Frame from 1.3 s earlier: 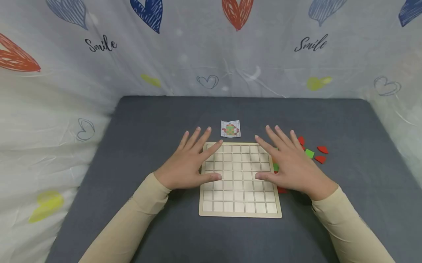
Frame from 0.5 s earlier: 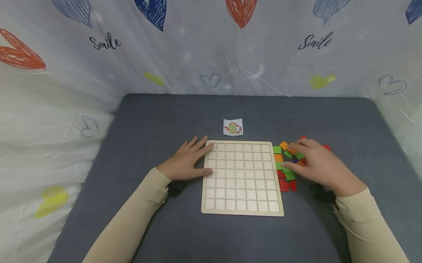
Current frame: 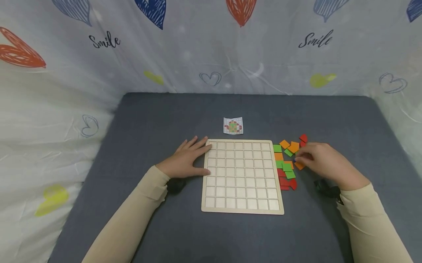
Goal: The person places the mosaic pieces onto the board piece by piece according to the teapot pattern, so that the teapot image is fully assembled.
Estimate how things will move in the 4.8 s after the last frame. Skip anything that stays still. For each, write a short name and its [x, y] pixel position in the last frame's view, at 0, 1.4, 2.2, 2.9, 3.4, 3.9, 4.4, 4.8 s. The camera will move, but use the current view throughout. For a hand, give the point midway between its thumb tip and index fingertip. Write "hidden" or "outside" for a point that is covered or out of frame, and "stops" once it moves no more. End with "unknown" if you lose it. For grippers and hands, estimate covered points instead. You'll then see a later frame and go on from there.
blue semicircle tile: [294, 159] [290, 155] [248, 142] [238, 147] stops
right hand: [294, 162] [290, 158] [247, 146] [236, 149] [235, 149] [238, 149] [253, 144] [270, 143]

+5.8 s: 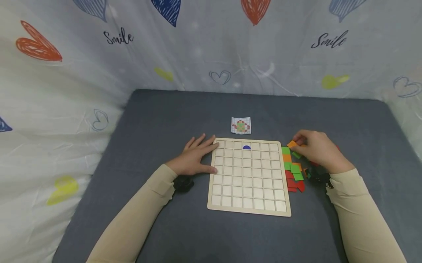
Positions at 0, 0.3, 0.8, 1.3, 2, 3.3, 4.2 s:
orange square tile: [292, 145] [291, 143] [270, 145] [253, 147] [247, 154] stops
right hand: [290, 145] [289, 144] [268, 146] [251, 149] [245, 153] [245, 151] [295, 137]

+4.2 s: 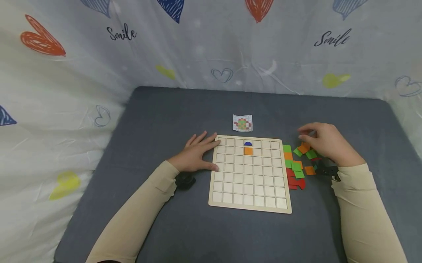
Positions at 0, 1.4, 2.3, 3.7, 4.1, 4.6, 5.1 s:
red quarter-circle tile: hidden [305, 134] [264, 146] [257, 152] stops
right hand: [297, 135] [302, 136] [263, 148] [255, 152] [255, 152] [270, 150] [286, 165]

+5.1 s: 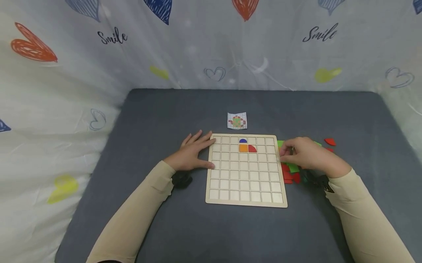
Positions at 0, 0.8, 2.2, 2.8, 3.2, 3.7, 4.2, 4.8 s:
red quarter-circle tile: [288, 176] [287, 176] [258, 153] [240, 144] [232, 144] [233, 147] stops
right hand: [280, 161] [286, 179] [258, 154] [239, 145] [231, 145] [231, 146] stops

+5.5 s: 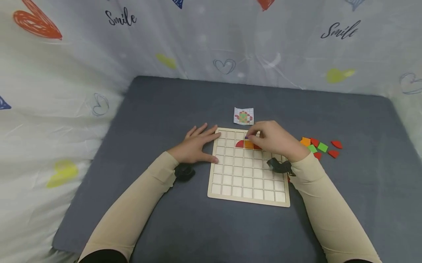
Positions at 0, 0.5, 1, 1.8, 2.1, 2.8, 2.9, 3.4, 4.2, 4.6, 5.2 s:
green square tile: hidden hidden hidden [295, 159] [280, 154] [257, 154] stops
right hand: [246, 139] [274, 148] [290, 160] [290, 159] [278, 154] [254, 151] [255, 151] [255, 152] [256, 153] [267, 151] [287, 156]

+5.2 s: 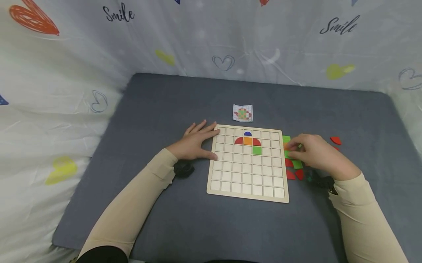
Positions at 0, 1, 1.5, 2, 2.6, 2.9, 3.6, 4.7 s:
green square tile: [287, 154] [288, 156] [288, 153] [276, 147] [254, 147] [247, 147] stops
right hand: [286, 153] [287, 158] [288, 154] [275, 148] [253, 146] [246, 146] [245, 149] [256, 148]

